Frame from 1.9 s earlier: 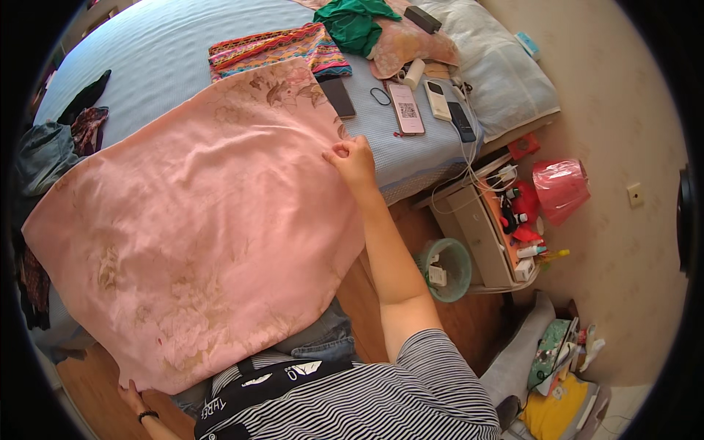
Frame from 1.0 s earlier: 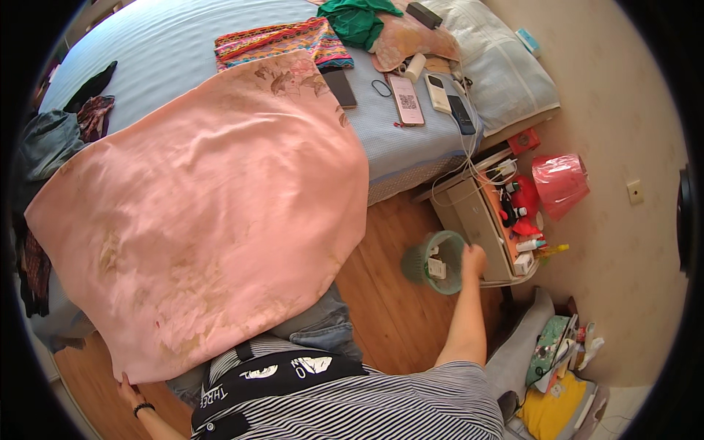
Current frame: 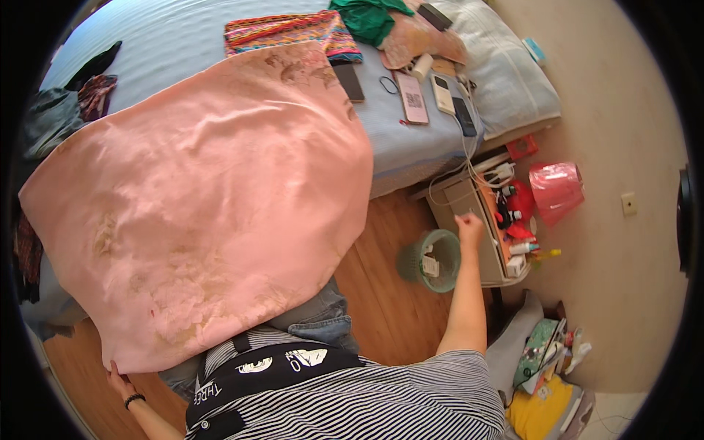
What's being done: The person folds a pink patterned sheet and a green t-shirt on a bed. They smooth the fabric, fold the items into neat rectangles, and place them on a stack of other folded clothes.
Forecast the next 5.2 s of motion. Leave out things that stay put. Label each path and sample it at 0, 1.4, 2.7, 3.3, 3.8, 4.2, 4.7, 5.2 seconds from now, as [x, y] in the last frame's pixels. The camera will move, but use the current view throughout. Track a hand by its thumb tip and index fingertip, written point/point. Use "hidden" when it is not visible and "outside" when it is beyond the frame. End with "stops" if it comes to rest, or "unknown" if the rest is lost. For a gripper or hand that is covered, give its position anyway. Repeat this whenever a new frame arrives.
pink floral sheet: [200, 203] [153, 238] [103, 267] [98, 272] hidden [23, 254] hidden hidden
left hand: [109, 358]/[105, 357] [105, 375]/[98, 369] [133, 368]/[133, 364] [89, 367]/[95, 363] unknown
right hand: [455, 217]/[460, 219] [423, 202]/[420, 201] [219, 327]/[192, 298] [224, 301]/[200, 290] unknown

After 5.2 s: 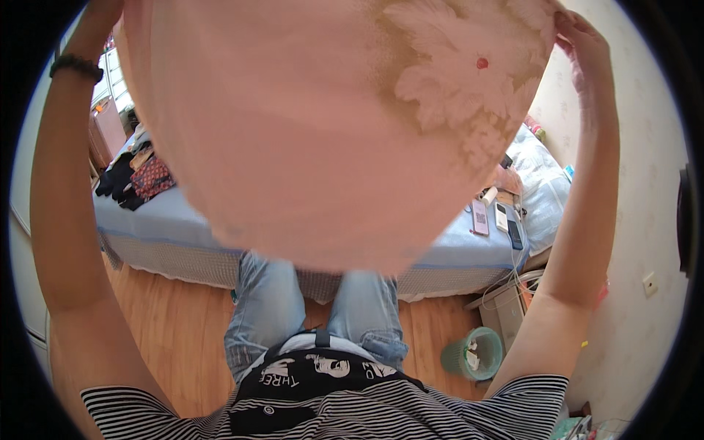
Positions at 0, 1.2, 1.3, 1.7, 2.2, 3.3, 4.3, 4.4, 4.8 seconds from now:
pink floral sheet: [330, 126] [315, 224] [314, 226] [311, 229] [313, 231] [315, 232] [318, 218] [320, 220] [316, 215]
left hand: outside [280, 194]/[273, 175] [276, 209]/[271, 189] [264, 251]/[260, 231] [244, 276]/[243, 272] [213, 253]/[237, 257] [320, 196]/[316, 179] [311, 192]/[306, 179] [260, 193]/[249, 175]
right hand: [556, 16]/[552, 11] [347, 203]/[358, 184] [343, 214]/[352, 193] [359, 255]/[368, 234] [384, 296]/[384, 297] [439, 267]/[417, 267] [321, 198]/[330, 182] [328, 200]/[338, 187] [371, 200]/[389, 190]

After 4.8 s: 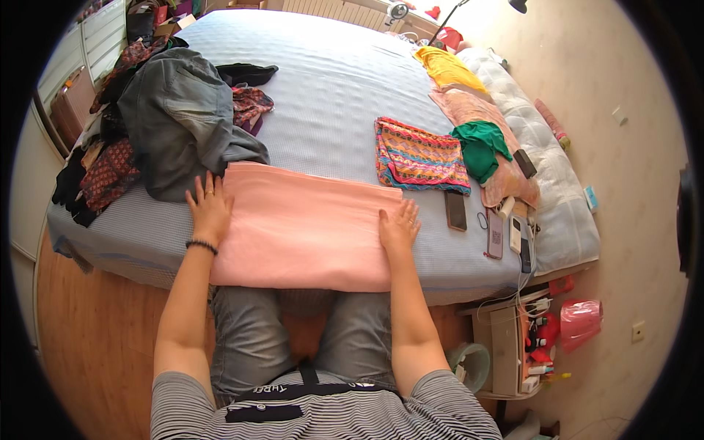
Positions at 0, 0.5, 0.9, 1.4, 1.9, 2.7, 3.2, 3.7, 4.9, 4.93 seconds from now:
pink floral sheet: [306, 229] [308, 230] [305, 229] [308, 267] [315, 269] [306, 266] [358, 269] [374, 270] [370, 264] [369, 262]
left hand: [233, 197]/[219, 174] [246, 245]/[228, 222] [215, 251]/[209, 248] [212, 296]/[209, 287] [218, 315]/[217, 310] [219, 260]/[228, 255] [334, 265]/[333, 225] [364, 276]/[369, 248] [338, 303]/[339, 291] [338, 301]/[339, 290]
right hand: [376, 208]/[400, 195] [367, 257]/[394, 238] [396, 259]/[405, 261] [400, 295]/[406, 292] [402, 303]/[397, 302] [306, 211]/[315, 197] [379, 285]/[348, 271] [398, 296]/[397, 276] [406, 269]/[392, 270] [404, 267]/[391, 269]

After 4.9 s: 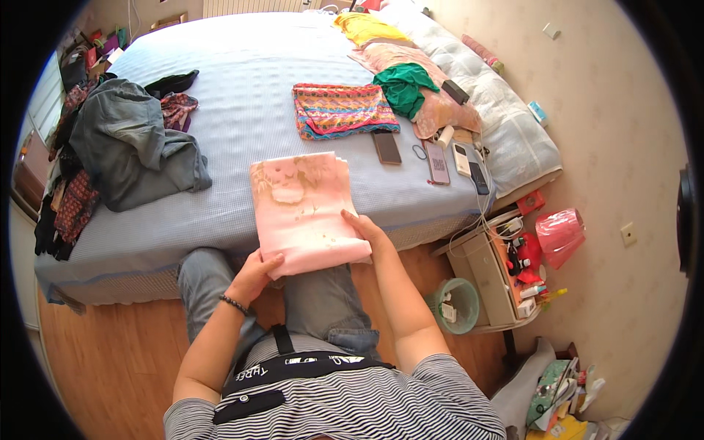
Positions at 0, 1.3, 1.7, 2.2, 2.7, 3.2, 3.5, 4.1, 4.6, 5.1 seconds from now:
pink floral sheet: [306, 213] [314, 213] [315, 211] [319, 215] [317, 218] [318, 214] [318, 217] [321, 216] [321, 192] [274, 174]
multicolored patterned cloth: [343, 111] [334, 106] [323, 101] [328, 108] [334, 105] [322, 100] [325, 102] [311, 90] stops
left hand: [281, 254]/[284, 246] [273, 195]/[272, 187] [274, 193]/[272, 186] [275, 196]/[273, 188] [276, 196]/[274, 188] [274, 195]/[272, 187] [273, 195]/[272, 188] [272, 195]/[271, 189] [264, 181]/[271, 185] [186, 154]/[222, 145]
right hand: [342, 210]/[334, 218] [319, 133]/[326, 134] [309, 130]/[315, 130] [310, 83]/[317, 89] [303, 84]/[310, 84] [295, 115]/[305, 101] [299, 120]/[310, 106] [328, 158]/[335, 156] [325, 146]/[320, 138] [323, 127]/[320, 123]

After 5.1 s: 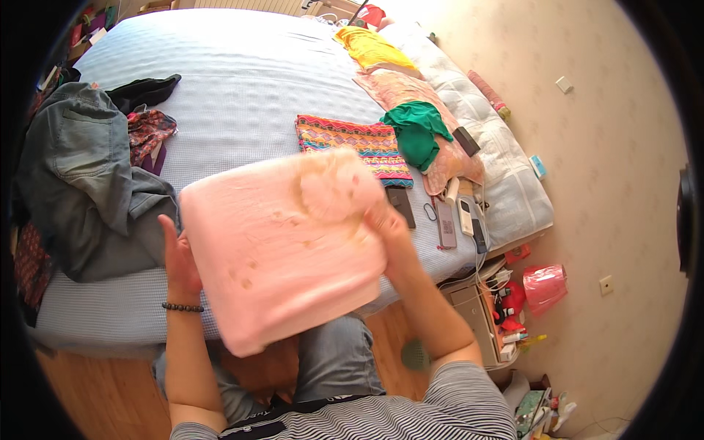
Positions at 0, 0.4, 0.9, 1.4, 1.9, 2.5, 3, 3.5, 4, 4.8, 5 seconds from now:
pink floral sheet: [286, 247] [282, 257] [282, 260] [305, 311] stops
multicolored patterned cloth: [354, 143] [354, 143] [354, 152] [375, 154] [379, 205] [289, 266] [284, 259] [278, 249] [282, 252] [275, 249] [283, 250]
left hand: [167, 215]/[220, 208] [232, 246]/[230, 227] [232, 248]/[228, 225] [269, 206]/[313, 217] [254, 145]/[269, 144] [212, 267]/[208, 247] [269, 241]/[255, 212] [207, 240]/[197, 240] [216, 244]/[203, 241] [192, 250]/[179, 233] [236, 219]/[220, 188]
right hand: [369, 210]/[358, 195] [378, 191]/[366, 199] [397, 158]/[383, 155] [415, 126]/[403, 113] [436, 159]/[415, 142] [353, 286]/[347, 278] [281, 237]/[296, 206] [346, 242]/[353, 244] [355, 242]/[344, 236] [351, 266]/[349, 248] [338, 238]/[355, 211]

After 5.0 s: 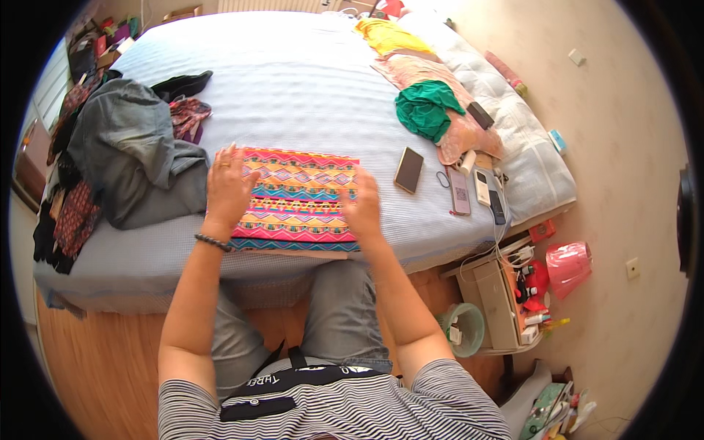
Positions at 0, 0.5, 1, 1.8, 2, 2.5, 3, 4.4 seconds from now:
pink floral sheet: [313, 254] [313, 254] [301, 254] [355, 78] [346, 98] stops
multicolored patterned cloth: [295, 200] [288, 203] [288, 203] [344, 52] [345, 79] stops
green t-shirt: [427, 109] [427, 109] [427, 109] [427, 109] [432, 106] [357, 127] [264, 266] [241, 280]
left hand: [255, 173]/[243, 150] [224, 212]/[207, 200] [230, 206]/[236, 207] [271, 50]/[288, 62] [287, 156]/[280, 145] [264, 165]/[285, 163] [269, 262]/[273, 246] [201, 299]/[212, 284]
right hand: [342, 190]/[356, 167] [345, 209]/[371, 201] [341, 208]/[335, 204] [432, 75]/[417, 80] [434, 120]/[437, 118] [325, 208]/[321, 210] [282, 274]/[283, 244] [269, 240]/[269, 234]

